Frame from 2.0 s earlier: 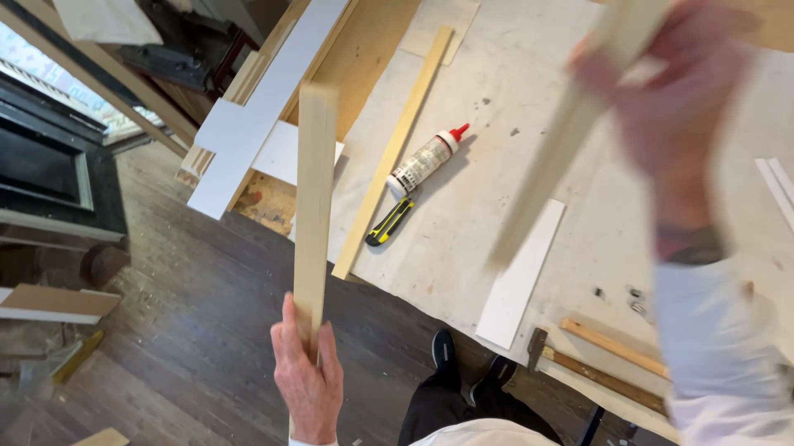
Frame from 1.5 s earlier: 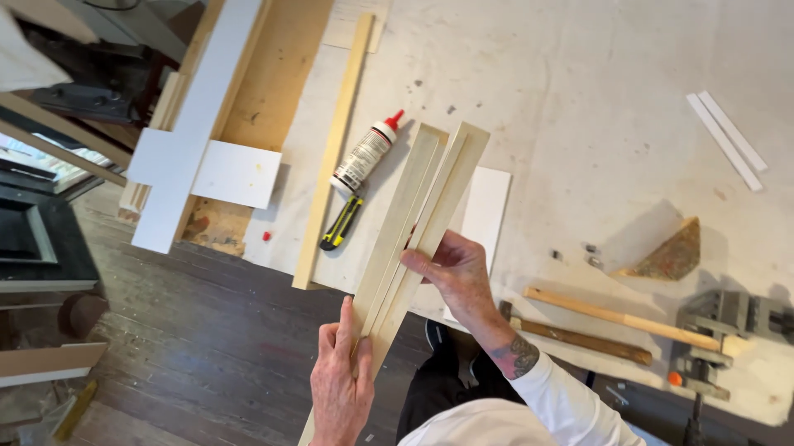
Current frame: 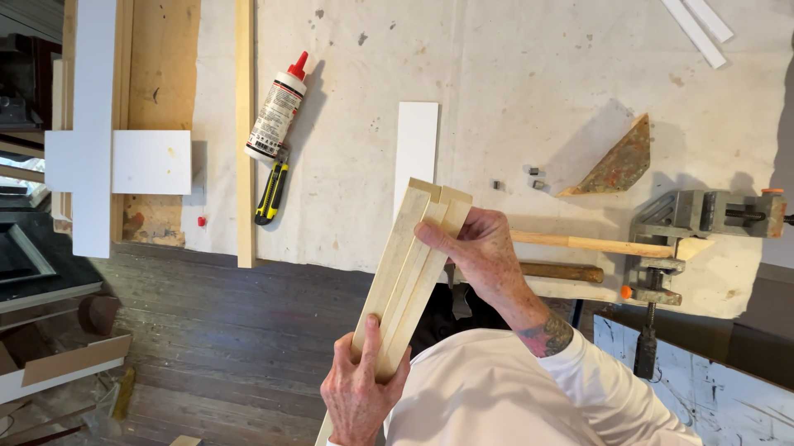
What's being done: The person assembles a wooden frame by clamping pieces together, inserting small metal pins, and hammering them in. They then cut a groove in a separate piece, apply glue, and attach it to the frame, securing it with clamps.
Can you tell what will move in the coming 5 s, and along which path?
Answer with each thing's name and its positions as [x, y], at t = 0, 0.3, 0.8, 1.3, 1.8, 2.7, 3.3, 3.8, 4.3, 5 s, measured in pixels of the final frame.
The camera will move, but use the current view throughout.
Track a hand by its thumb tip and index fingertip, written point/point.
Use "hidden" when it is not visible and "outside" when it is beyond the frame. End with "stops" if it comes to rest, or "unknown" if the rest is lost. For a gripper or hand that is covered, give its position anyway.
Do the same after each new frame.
pale wooden moulding strip: [387, 282] [392, 285] [402, 297] [433, 306] [432, 329] [428, 332] [421, 323] [321, 317] [279, 310] [290, 306]
pale wooden moulding strip: [413, 290] [420, 293] [430, 306] [463, 328] [463, 349] [458, 353] [451, 346] [345, 324] [297, 318] [311, 318]
white glue bottle with red nozzle: [277, 115] [277, 115] [277, 115] [277, 115] [277, 115] [277, 115] [277, 115] [277, 115] [273, 44] [378, 94]
left hand: [407, 347]/[372, 316] [407, 353]/[376, 327] [422, 353]/[393, 328] [471, 350]/[435, 318] [467, 370]/[434, 345] [461, 375]/[429, 348] [455, 390]/[419, 334] [357, 368]/[311, 328] [305, 363]/[268, 323] [313, 361]/[280, 319]
right hand: [420, 229]/[422, 231] [427, 239]/[435, 228] [433, 255]/[468, 258] [461, 286]/[475, 276] [472, 317]/[487, 306] [465, 324]/[475, 306] [489, 339]/[480, 294] [346, 169]/[313, 148] [282, 95]/[270, 56] [342, 120]/[354, 93]

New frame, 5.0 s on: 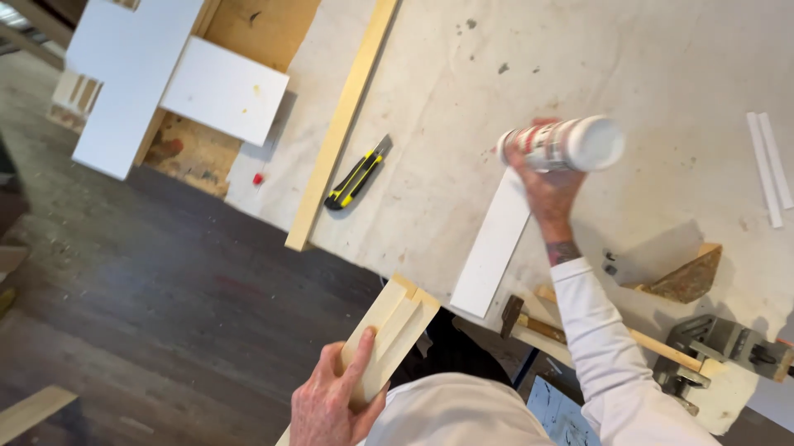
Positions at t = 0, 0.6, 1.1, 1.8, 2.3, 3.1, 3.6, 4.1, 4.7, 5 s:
pale wooden moulding strip: [375, 322] [448, 370] [488, 387] [486, 376] [488, 378] [482, 379] [385, 353] [393, 341] [468, 397] [473, 407]
pale wooden moulding strip: [397, 343] [467, 403] [508, 425] [505, 414] [508, 417] [502, 416] [409, 377] [414, 372] outside outside
white glue bottle with red nozzle: [561, 145] [758, 233] [750, 305] [753, 298] [761, 294] [703, 248] [459, 134] stops
left hand: [385, 391]/[366, 335] [450, 441]/[445, 384] outside/[488, 403] outside/[489, 393] outside/[493, 393] outside/[485, 393] [398, 426]/[379, 368] [399, 420]/[387, 352] outside/[466, 411] outside/[473, 422]
right hand: [501, 150]/[531, 132] outside/[716, 201] outside/[693, 263] outside/[694, 260] outside/[698, 256] [752, 262]/[660, 204] [473, 149]/[440, 123] [486, 200]/[459, 188] [601, 380]/[557, 384] [598, 375]/[558, 380]

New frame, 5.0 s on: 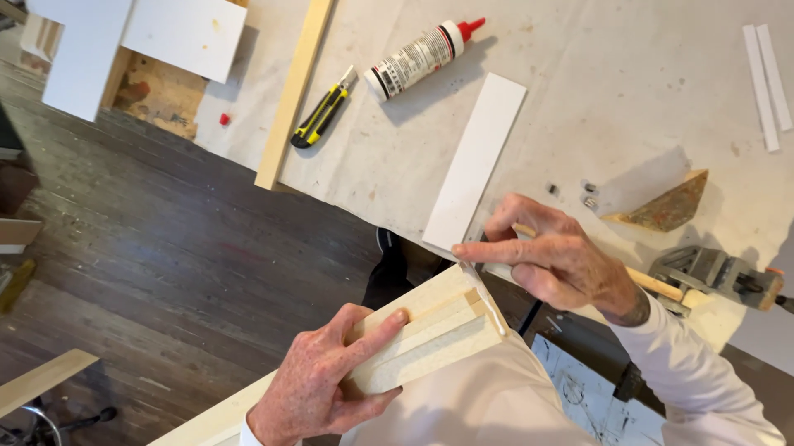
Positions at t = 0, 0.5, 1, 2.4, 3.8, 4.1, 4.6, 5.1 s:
pale wooden moulding strip: [404, 306] [406, 310] [403, 308] [410, 294] [407, 267] stops
pale wooden moulding strip: [422, 351] [423, 355] [421, 352] [430, 338] [431, 301] stops
left hand: [394, 389]/[400, 316] [392, 398]/[399, 321] [392, 394]/[398, 318] [398, 380]/[402, 306] [399, 345]/[403, 285] stops
right hand: [518, 261]/[468, 258] [517, 254]/[470, 253] [535, 261]/[486, 260] [617, 320]/[532, 312] [563, 325]/[493, 249] [561, 331]/[482, 256] [552, 309]/[474, 227] [554, 303]/[475, 220]

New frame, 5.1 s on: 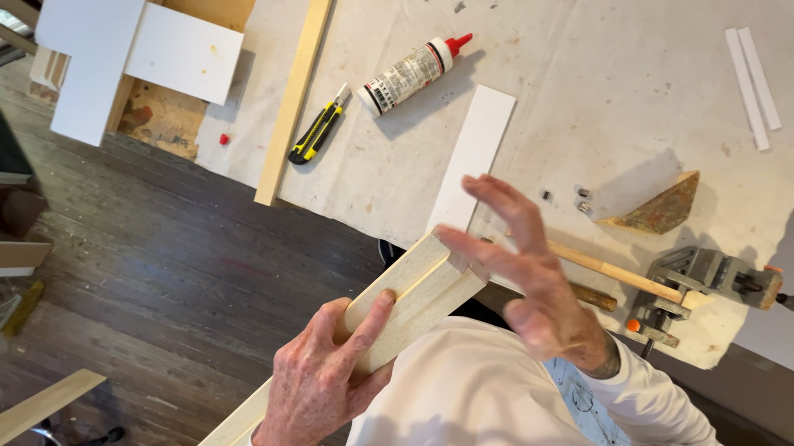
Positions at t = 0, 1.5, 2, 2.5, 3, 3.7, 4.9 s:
right hand: [519, 309]/[449, 231] [559, 347]/[468, 268] [569, 328]/[476, 265] [574, 325]/[480, 265] [572, 325]/[474, 264] [603, 329]/[498, 281] [633, 356]/[500, 285]

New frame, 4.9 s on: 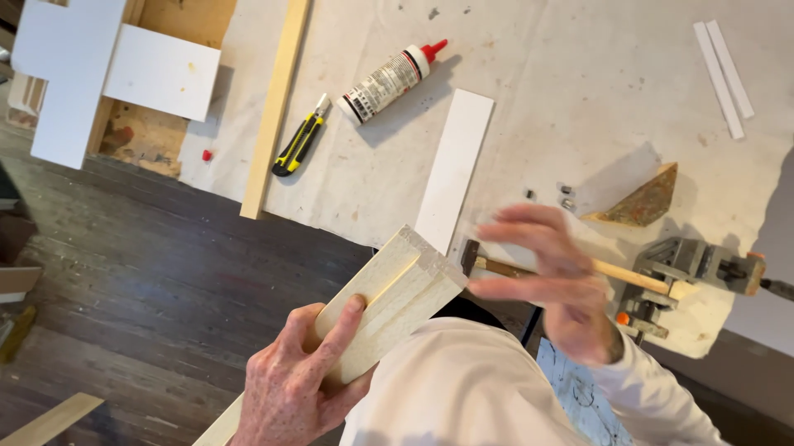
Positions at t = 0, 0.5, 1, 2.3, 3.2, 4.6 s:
pale wooden moulding strip: [366, 284] [370, 285] [370, 284] [370, 284] [377, 288] [382, 359]
pale wooden moulding strip: [392, 317] [397, 317] [397, 317] [398, 318] [404, 323] [398, 391]
left hand: [367, 366]/[357, 304] [372, 366]/[359, 305] [371, 366]/[359, 304] [372, 366]/[359, 306] [377, 369]/[369, 309] [375, 423]/[385, 376]
right hand: [599, 351]/[474, 286] [568, 330]/[456, 265] [573, 349]/[458, 262] [537, 327]/[439, 247] [542, 298]/[434, 233] [538, 312]/[530, 306]

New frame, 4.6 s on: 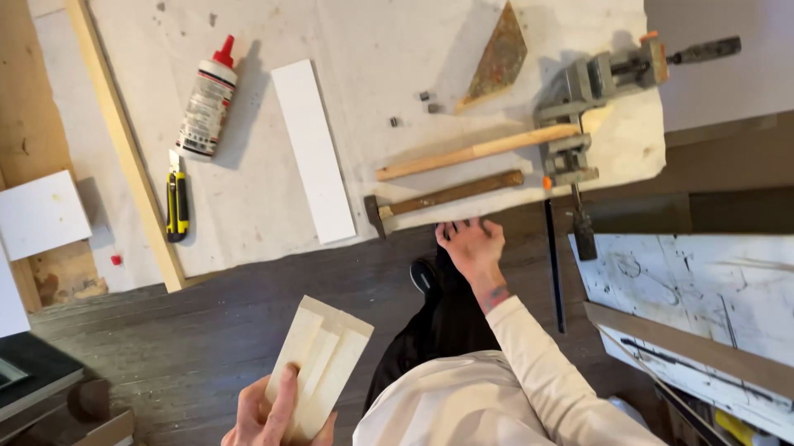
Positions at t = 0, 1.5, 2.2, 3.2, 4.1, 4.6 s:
pale wooden moulding strip: [295, 353] [400, 309] [592, 176] [554, 2] hidden hidden
pale wooden moulding strip: [326, 374] [420, 339] [616, 204] [541, 59] [438, 119] [443, 129]
left hand: [325, 412]/[292, 368] [395, 366]/[407, 319] [590, 230]/[645, 163] [680, 173]/[700, 154] [492, 123]/[504, 107] [498, 130]/[508, 118]
right hand: [487, 222]/[476, 221] [596, 250]/[603, 259] outside [613, 61]/outside unknown

